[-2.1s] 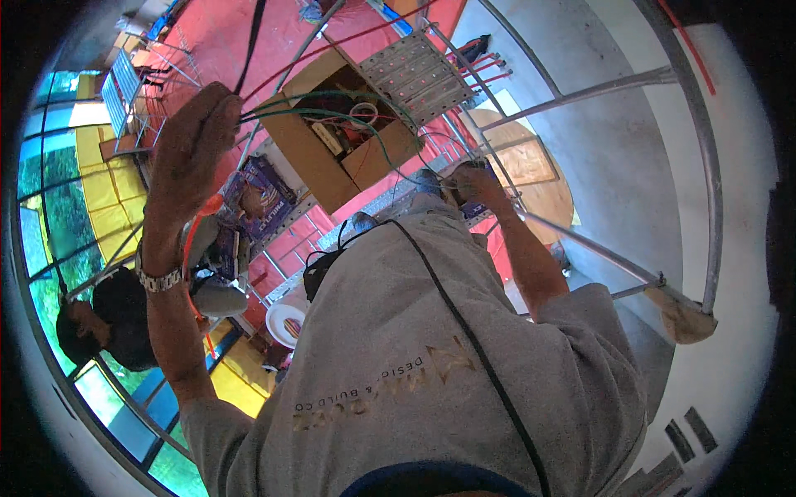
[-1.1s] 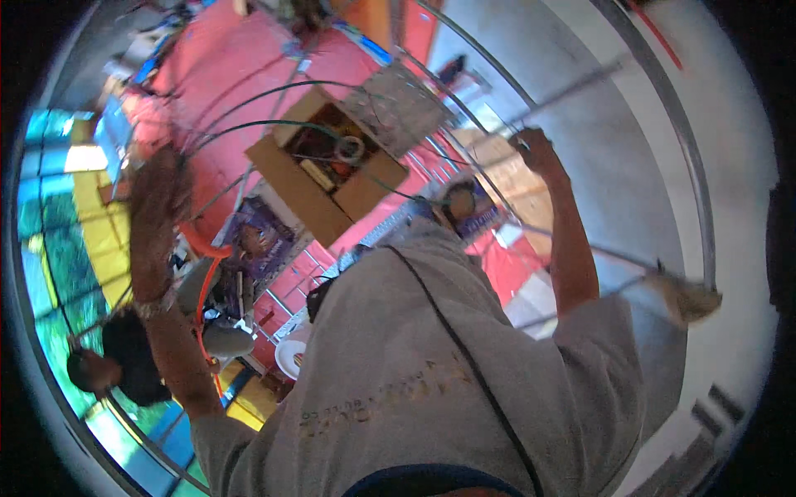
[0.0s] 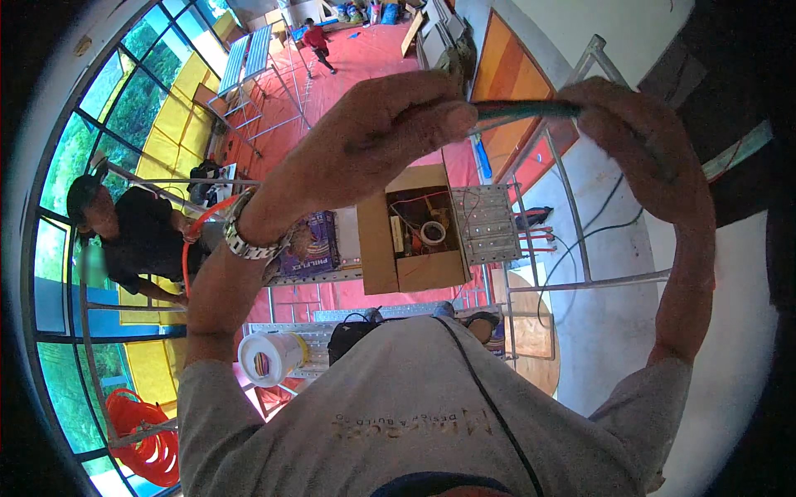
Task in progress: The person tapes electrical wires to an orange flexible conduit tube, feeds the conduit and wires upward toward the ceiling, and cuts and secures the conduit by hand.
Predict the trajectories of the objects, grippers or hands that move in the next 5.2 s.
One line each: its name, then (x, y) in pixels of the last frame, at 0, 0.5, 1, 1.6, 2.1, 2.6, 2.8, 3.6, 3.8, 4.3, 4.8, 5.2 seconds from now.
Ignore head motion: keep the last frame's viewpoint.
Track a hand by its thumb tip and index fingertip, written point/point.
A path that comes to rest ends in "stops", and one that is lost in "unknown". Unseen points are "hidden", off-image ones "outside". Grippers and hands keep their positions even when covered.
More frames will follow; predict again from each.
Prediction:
orange flexible corrugated conduit: (218, 206) (403, 161) (467, 157) (469, 132) (459, 142) (371, 239) (372, 207) (410, 185) (406, 206) (362, 218) (365, 280) (305, 214)
bundle of red, green and black wires: (522, 109) (509, 132) (549, 151) (542, 118) (513, 127) (538, 98) (567, 79) (574, 24) (566, 57) (582, 65) (624, 91) (598, 73)
left hand: (462, 126)/(445, 126) (392, 177)/(385, 168) (441, 182)/(437, 159) (450, 160)/(432, 142) (462, 160)/(459, 144) (527, 113)/(521, 116) (519, 82)/(506, 92) (458, 75)/(449, 74) (456, 96)/(449, 111) (483, 96)/(466, 76) (555, 126)/(531, 149) (530, 118)/(498, 98)
right hand: (570, 125)/(565, 102) (559, 133)/(545, 115) (566, 163)/(558, 129) (549, 130)/(552, 121) (495, 138)/(496, 102) (531, 89)/(512, 57) (602, 70)/(591, 44) (643, 49)/(628, 34) (636, 74)/(620, 54) (644, 76)/(633, 71) (651, 91)/(642, 78) (628, 75)/(618, 70)

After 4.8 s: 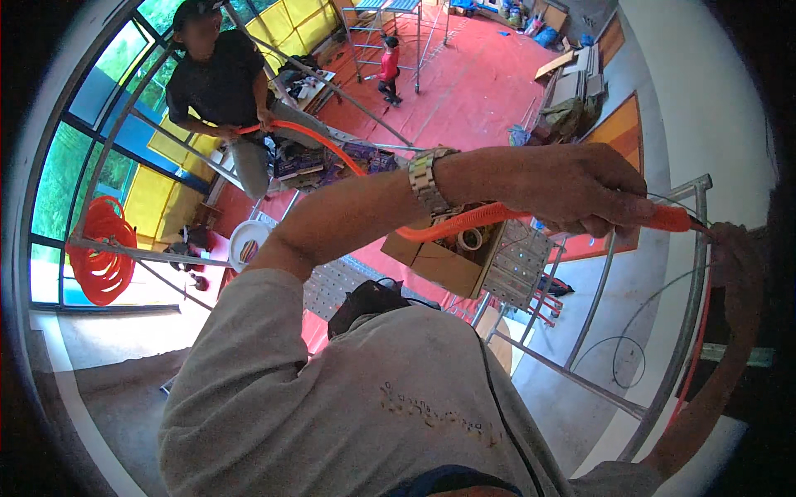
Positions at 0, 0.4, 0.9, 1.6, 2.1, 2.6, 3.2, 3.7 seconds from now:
orange flexible corrugated conduit: (417, 235) (405, 144) (475, 215) (629, 126) (602, 153) (614, 153) (478, 93) (498, 19)
bundle of red, green and black wires: (703, 229) (695, 199) (673, 187) (677, 172) (691, 194) (755, 231) (743, 176) hidden
left hand: (649, 214)/(616, 220) (633, 195)/(616, 163) (612, 178)/(599, 157) (631, 139)/(624, 119) (618, 186)/(605, 163) (611, 109)/(574, 157) (589, 32)/(576, 55) (658, 24)/outside
right hand: (723, 244)/(722, 229) (716, 217)/(711, 208) (692, 197)/(684, 207) (679, 200)/(685, 195) (703, 203)/(699, 202) (704, 195)/(710, 175) (753, 240)/(760, 221) unknown

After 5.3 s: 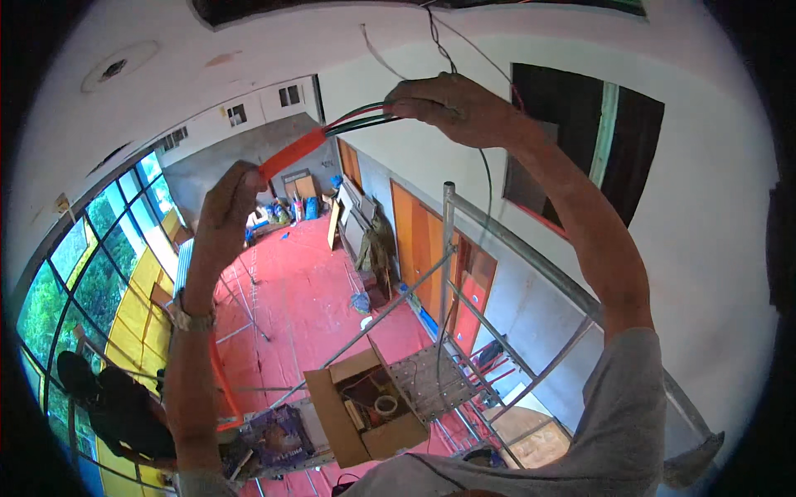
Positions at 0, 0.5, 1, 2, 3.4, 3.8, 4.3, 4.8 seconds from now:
orange flexible corrugated conduit: (215, 354) (223, 350) (248, 324) (234, 331) (264, 267) (263, 299) (294, 286) (306, 254)
bundle of red, green and black wires: (367, 116) (381, 149) (397, 160) (368, 111) (404, 95) (470, 143) (399, 120) (376, 99)
left hand: (256, 174)/(260, 180) (294, 167)/(282, 178) (311, 192)/(307, 210) (299, 139)/(291, 135) (303, 122)/(311, 156) (339, 141)/(328, 142) (334, 156)/(329, 153) (314, 126)/(333, 154)
right hand: (397, 106)/(389, 104) (390, 144)/(393, 145) (399, 170)/(395, 159) (388, 124)/(375, 117) (390, 83)/(380, 84) (384, 112)/(382, 113) (429, 114)/(413, 104) (405, 98)/(371, 83)

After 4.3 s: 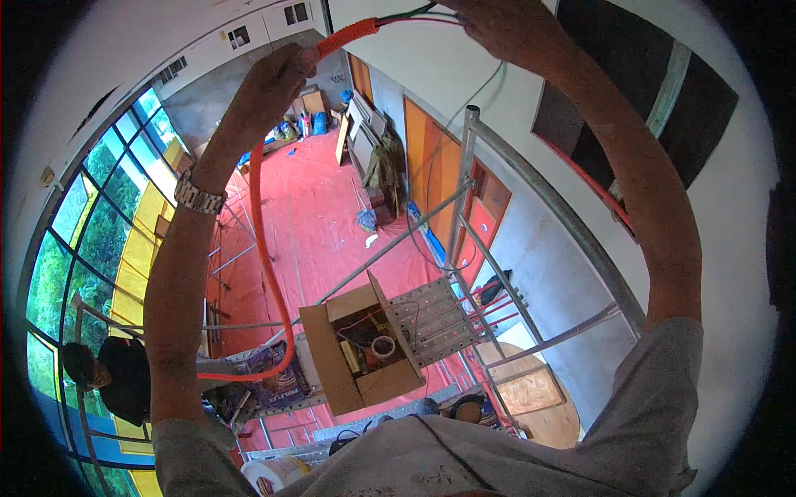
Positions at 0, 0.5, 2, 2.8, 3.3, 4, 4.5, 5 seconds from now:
orange flexible corrugated conduit: (264, 248) (266, 217) (307, 259) (365, 320) (374, 315) stops
bundle of red, green and black wires: (417, 15) outside hidden hidden hidden hidden hidden (392, 107)
left hand: (314, 64)/(311, 62) (274, 23)/(308, 60) (340, 116)/(342, 104) (366, 333)/(363, 326) (401, 389)/(407, 383) (525, 444)/(547, 428) (595, 413)/(597, 403) (490, 409)/(485, 406)
right hand: (463, 12)/outside outside (566, 236)/(580, 206) (573, 233)/(586, 201) (570, 236)/(586, 204) (576, 236)/(581, 205) (561, 243)/(565, 202) (567, 244)/(562, 205)

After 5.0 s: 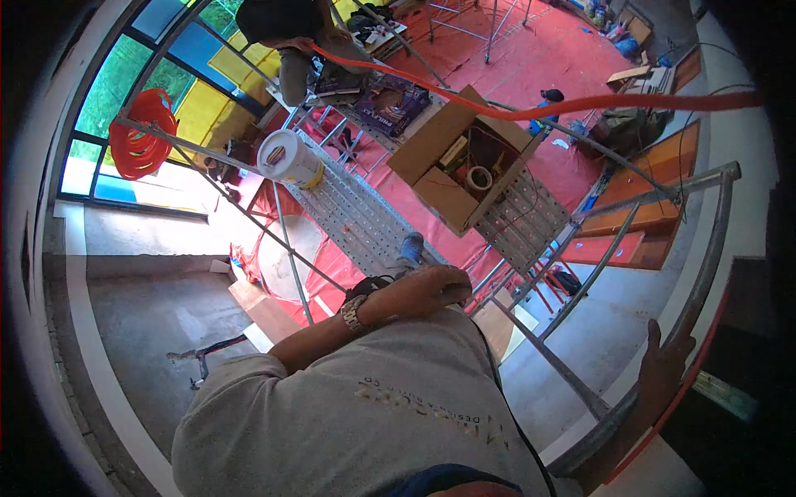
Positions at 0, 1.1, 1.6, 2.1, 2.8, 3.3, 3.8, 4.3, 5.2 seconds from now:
orange flexible corrugated conduit: (522, 114) (522, 114) (522, 114) (449, 54) (434, 45) (423, 80) (424, 109) (505, 161) (518, 143)
left hand: (466, 296)/(466, 290) (383, 128)/(387, 131) (410, 93)/(420, 98) (413, 45)/(422, 47) (428, 44)/(413, 23) (409, 63)/(389, 49) (364, 73)/(370, 73) (385, 74)/(395, 75) (495, 141)/(495, 122)
right hand: (661, 324)/(698, 302) (663, 328)/(685, 307) (667, 322)/(684, 304) (665, 328)/(681, 311) (661, 323)/(680, 306) (661, 326)/(681, 311) (662, 324)/(680, 311) (660, 330)/(682, 318) (645, 322)/(665, 314)

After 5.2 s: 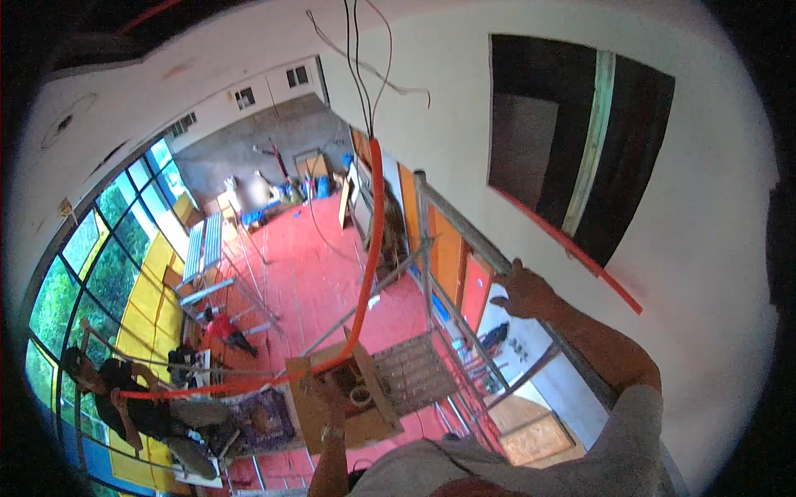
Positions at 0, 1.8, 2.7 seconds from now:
orange flexible corrugated conduit: (336, 362) (342, 326) (342, 326)
left hand: (331, 373)/(318, 364) (255, 418)/(200, 388) (327, 314)/(315, 300)

